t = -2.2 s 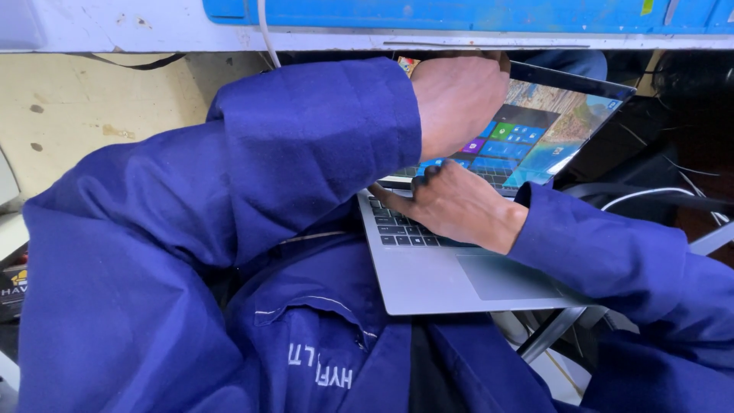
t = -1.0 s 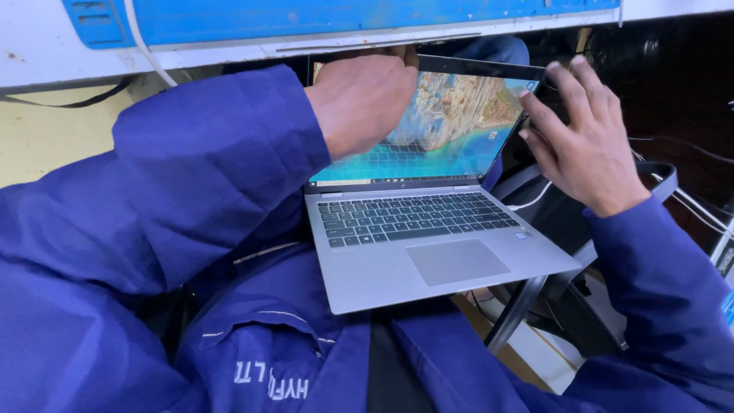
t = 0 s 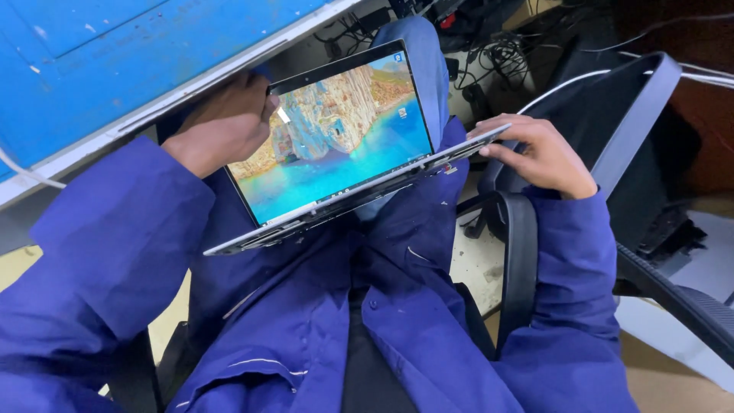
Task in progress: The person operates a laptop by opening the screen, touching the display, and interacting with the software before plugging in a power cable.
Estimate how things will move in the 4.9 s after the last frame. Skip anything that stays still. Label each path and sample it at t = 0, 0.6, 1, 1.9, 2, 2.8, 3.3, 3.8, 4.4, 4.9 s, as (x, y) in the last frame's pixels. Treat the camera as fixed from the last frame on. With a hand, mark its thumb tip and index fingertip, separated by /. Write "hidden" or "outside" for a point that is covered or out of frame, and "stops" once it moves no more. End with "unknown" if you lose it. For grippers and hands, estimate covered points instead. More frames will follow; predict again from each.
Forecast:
silver laptop: (350, 189) (350, 181) (348, 171) (354, 163) (354, 164) (364, 152) (383, 143) (414, 142) (406, 141) (366, 152)
white charging cable: (550, 91) (518, 73) (495, 66) (516, 73) (514, 75) (517, 71) (525, 60) (551, 64) (525, 83) (508, 60)
left hand: (273, 100)/(260, 103) (264, 98)/(262, 93) (257, 132)/(260, 85) (265, 102)/(260, 87) (263, 103)/(257, 91) (267, 103)/(261, 78) (275, 99)/(265, 74) (279, 102)/(265, 83) (278, 104)/(260, 85) (266, 95)/(259, 75)
right hand: (481, 151)/(470, 141) (460, 154)/(456, 155) (465, 140)/(454, 148) (477, 121)/(457, 125) (470, 121)/(458, 120) (461, 121)/(450, 118) (467, 128)/(466, 127) (483, 129)/(477, 132) (453, 122)/(450, 121) (454, 140)/(437, 139)

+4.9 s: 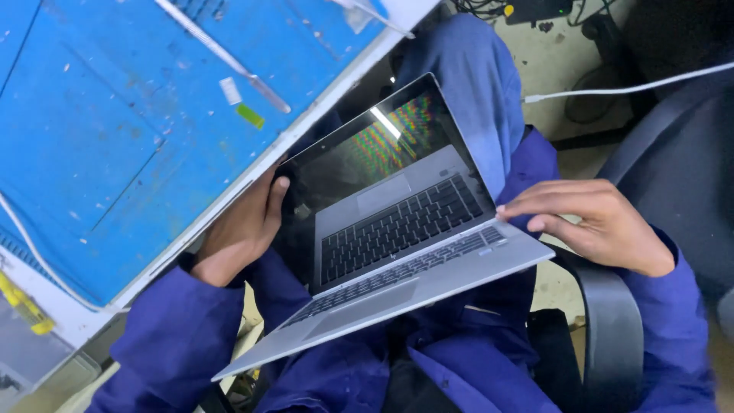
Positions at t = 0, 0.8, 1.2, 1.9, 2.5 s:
silver laptop: (396, 252) (394, 257) (402, 244) (466, 237) (489, 225)
white charging cable: (631, 89) (652, 72) (649, 85) outside outside
left hand: (287, 184)/(284, 149) (277, 189)/(278, 160) (288, 180)/(281, 152) (302, 185)/(288, 160) (255, 232)/(240, 189)
right hand: (525, 220)/(503, 211) (548, 83)/(552, 78) (544, 107)/(550, 121) (597, 221)/(580, 218) (564, 221)/(553, 218)

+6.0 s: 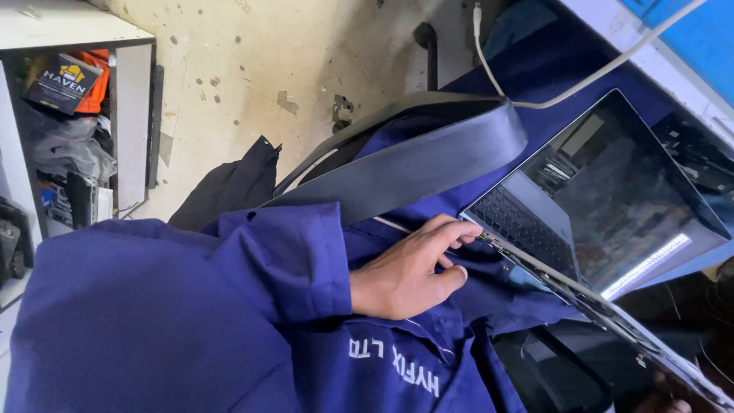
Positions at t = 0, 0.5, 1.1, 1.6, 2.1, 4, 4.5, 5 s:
silver laptop: (562, 258) (562, 256) (558, 250) (557, 250) (583, 266) (622, 222) (602, 254) (658, 267)
left hand: (462, 272)/(477, 231) (446, 266)/(471, 225) (423, 256)/(463, 224) (420, 250)/(461, 219) (411, 240)/(451, 202) (687, 191)/outside (703, 173)/outside (701, 174)/outside

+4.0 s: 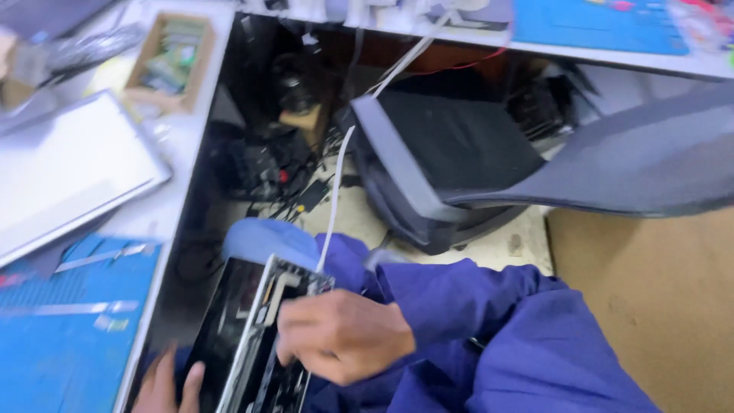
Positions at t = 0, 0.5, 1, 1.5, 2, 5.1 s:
silver laptop: (252, 333) (263, 368) (240, 377) (259, 376) (259, 381) (287, 299)
white charging cable: (335, 195) (335, 195) (335, 195) (335, 195) (335, 195) (326, 180)
left hand: (199, 358)/(177, 335) (190, 351)/(160, 335) (188, 357)/(154, 345) (195, 369)/(186, 347) (185, 377)/(180, 353) (189, 348)/(139, 328)
right hand: (298, 343)/(293, 359) outside outside outside outside (301, 239)/(296, 259)

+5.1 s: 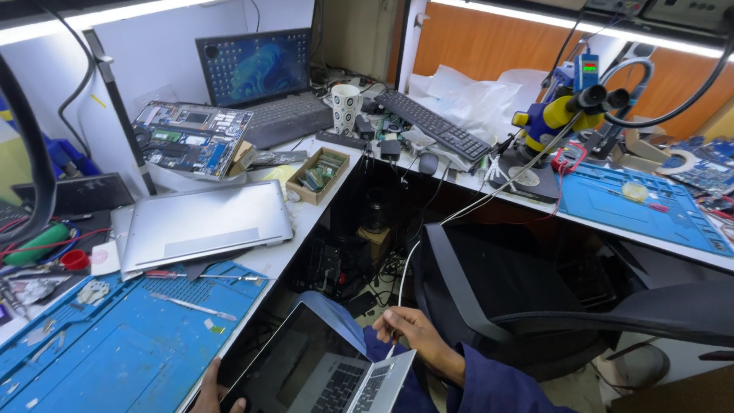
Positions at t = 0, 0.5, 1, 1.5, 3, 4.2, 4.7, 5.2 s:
silver laptop: (338, 379) outside outside outside outside outside (312, 399) (311, 368)
white charging cable: (403, 281) (385, 284) (377, 297) (376, 298) (374, 304) (378, 287) (393, 278) (399, 273)

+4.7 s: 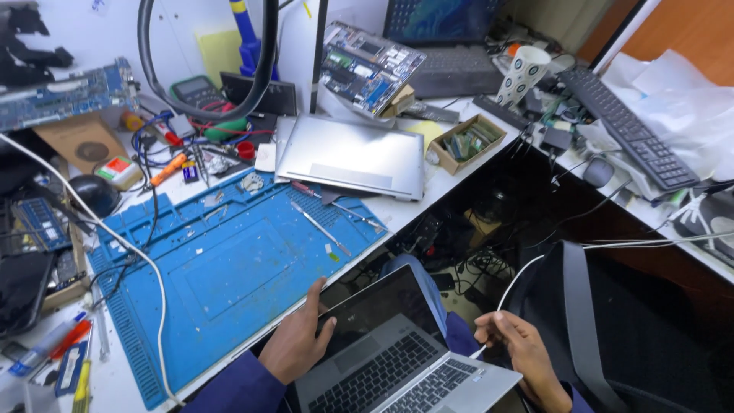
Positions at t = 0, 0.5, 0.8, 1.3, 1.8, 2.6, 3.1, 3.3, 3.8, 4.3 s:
silver laptop: (396, 361) (399, 332) (402, 328) (399, 330) (399, 331) (399, 333) (401, 337) (399, 339) (390, 387) (386, 394)

